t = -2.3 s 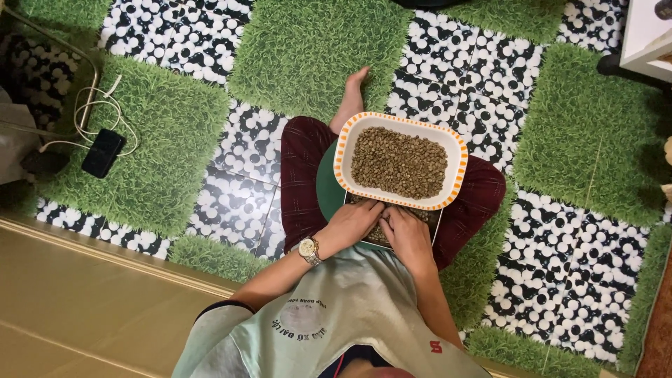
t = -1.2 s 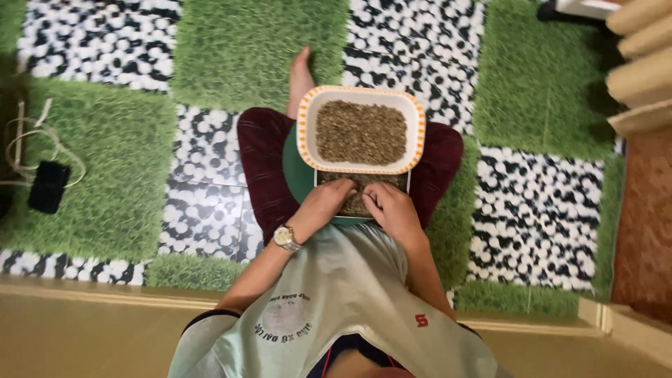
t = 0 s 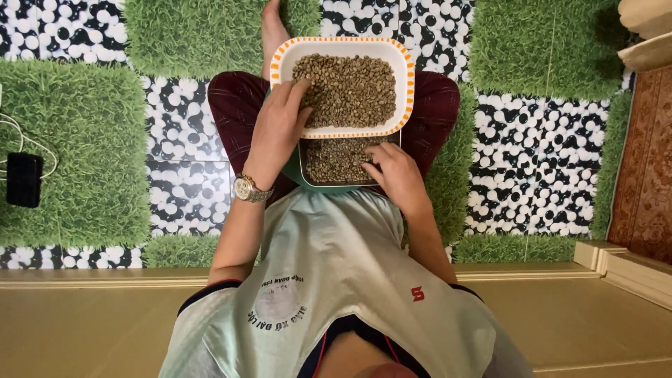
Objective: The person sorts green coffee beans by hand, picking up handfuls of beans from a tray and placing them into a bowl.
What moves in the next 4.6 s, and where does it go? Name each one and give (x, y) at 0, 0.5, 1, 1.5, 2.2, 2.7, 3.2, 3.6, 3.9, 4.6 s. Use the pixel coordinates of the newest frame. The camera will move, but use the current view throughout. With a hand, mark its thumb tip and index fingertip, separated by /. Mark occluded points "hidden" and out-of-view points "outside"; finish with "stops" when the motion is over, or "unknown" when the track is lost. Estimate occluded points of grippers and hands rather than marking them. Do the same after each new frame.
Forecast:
handful of green coffee beans: hidden hidden hidden (371, 142) (383, 116) hidden hidden hidden hidden hidden
handful of green coffee beans: hidden hidden hidden hidden hidden (341, 158) (321, 111) hidden hidden hidden
left hand: (308, 106)/(311, 79) (337, 159)/(342, 153) (337, 160)/(347, 148) (346, 157)/(343, 158) (348, 164)/(346, 164) (344, 160)/(342, 162) (321, 110)/(322, 109) (348, 152)/(341, 154) (336, 159)/(337, 151) (334, 157)/(343, 150)
right hand: (367, 163)/(366, 153) (367, 157)/(369, 144) (366, 155)/(366, 149) (370, 144)/(368, 138) (386, 114)/(383, 112) (369, 159)/(370, 150) (362, 162)/(362, 152) (359, 155)/(361, 142) (357, 155)/(356, 146) (356, 158)/(354, 153)

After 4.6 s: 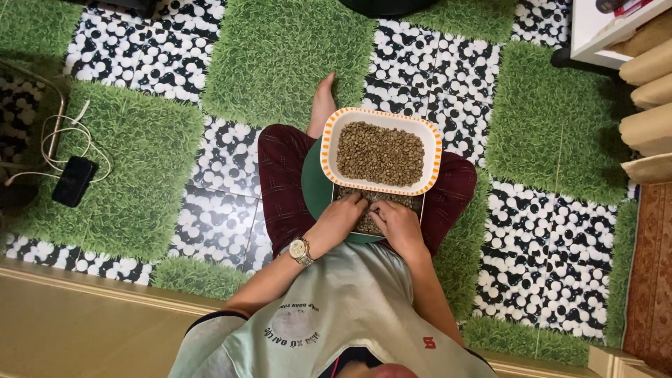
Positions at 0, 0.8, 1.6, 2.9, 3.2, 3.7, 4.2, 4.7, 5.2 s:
handful of green coffee beans: hidden (369, 192) (353, 151) hidden hidden hidden hidden hidden hidden
left hand: (355, 209)/(365, 204) (370, 195)/(362, 198) (361, 155)/(350, 158) (351, 210)/(360, 205) (350, 210)/(361, 203) (352, 212)/(360, 206) (355, 216)/(355, 206) (355, 214)/(359, 206) (361, 214)/(361, 207)
right hand: (376, 212)/(374, 207) (385, 196)/(386, 191) (365, 220)/(368, 210) (369, 215)/(370, 214) stops

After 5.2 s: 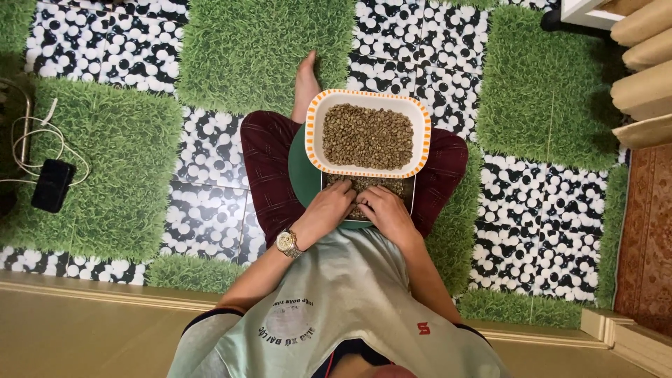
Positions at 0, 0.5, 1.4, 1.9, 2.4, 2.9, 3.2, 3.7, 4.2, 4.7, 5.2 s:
handful of green coffee beans: hidden hidden (354, 180) (342, 148) (340, 148) hidden hidden hidden hidden hidden hidden
left hand: (352, 203)/(352, 196) (357, 198)/(352, 201) (356, 182)/(348, 190) (345, 149)/(337, 156) (343, 152)/(334, 155) (347, 172)/(340, 177) (357, 205)/(347, 210) (354, 206)/(345, 205) (348, 204)/(354, 192) (341, 201)/(351, 192) (339, 204)/(354, 191)
right hand: (362, 204)/(362, 201) (364, 200)/(360, 196) (379, 168)/(383, 166) (363, 204)/(363, 199) (359, 208)/(359, 200) (356, 203)/(359, 201) (360, 203)/(363, 202) (361, 203)/(363, 202) (368, 205)/(364, 200) (364, 206)/(362, 200) (359, 206)/(362, 204)

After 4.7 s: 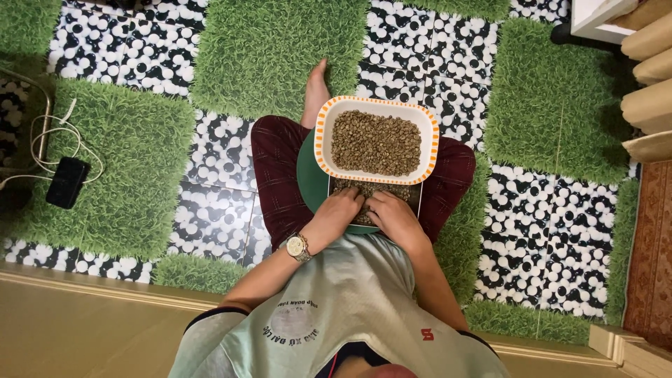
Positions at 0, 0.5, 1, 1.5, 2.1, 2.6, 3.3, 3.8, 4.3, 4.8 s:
handful of green coffee beans: hidden hidden hidden (365, 183) (361, 161) hidden hidden hidden hidden hidden
left hand: (348, 207)/(359, 198) (347, 209)/(362, 197) (356, 206)/(360, 195) (361, 189)/(360, 190) (363, 170)/(357, 167) (358, 212)/(356, 201) (351, 210)/(358, 200) (358, 210)/(358, 202) (361, 205)/(359, 202) (363, 206)/(361, 205)
right hand: (371, 213)/(370, 207) (367, 212)/(370, 210) (371, 205)/(371, 207) (377, 201)/(376, 198) (387, 184)/(392, 185) (369, 215)/(371, 205) (368, 210)/(368, 203) stops

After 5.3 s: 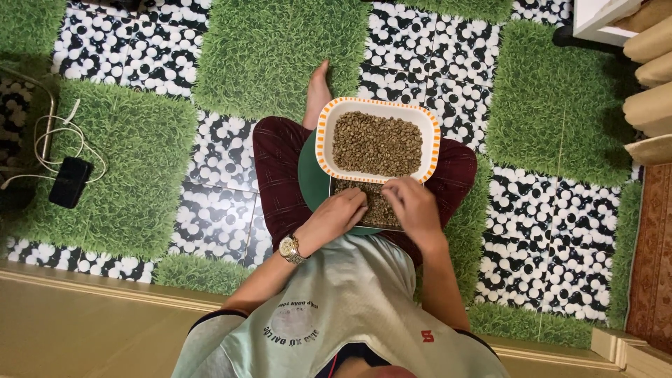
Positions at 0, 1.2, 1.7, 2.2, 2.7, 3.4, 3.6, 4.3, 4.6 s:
handful of green coffee beans: (363, 201) (361, 150) hidden hidden hidden hidden hidden hidden hidden
left hand: (365, 207)/(360, 208) (366, 153)/(361, 146) (370, 209)/(365, 207) (351, 208)/(359, 195) (366, 208)/(363, 206) (362, 181)/(357, 181) (358, 206)/(354, 204) (346, 205)/(356, 199) (346, 207)/(358, 198)
right hand: (385, 189)/(385, 185) (366, 212)/(369, 203) (372, 213)/(375, 209) (383, 198)/(383, 196) (383, 191)/(386, 188) (358, 209)/(360, 203) (361, 209)/(365, 205) (376, 207)/(373, 201) (378, 215)/(380, 209)

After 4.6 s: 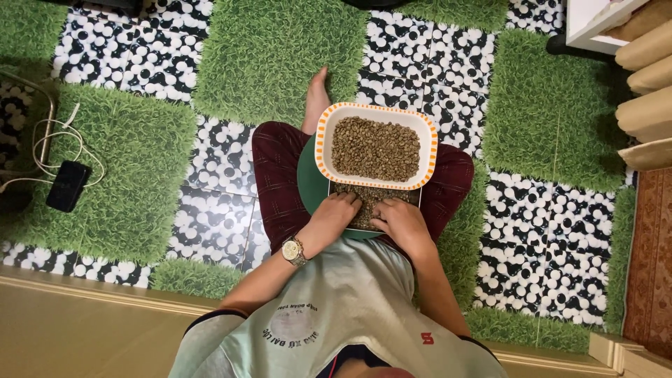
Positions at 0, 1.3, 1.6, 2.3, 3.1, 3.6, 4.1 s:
handful of green coffee beans: hidden hidden (362, 203) (353, 167) hidden hidden hidden
left hand: (345, 212)/(357, 202) (358, 214)/(360, 204) (366, 208)/(358, 204) (350, 168)/(354, 162) (344, 215)/(348, 216) stops
right hand: (376, 220)/(379, 213) (371, 215)/(372, 216) (371, 208)/(376, 208) (387, 204)/(389, 203) (365, 223)/(366, 213) stops

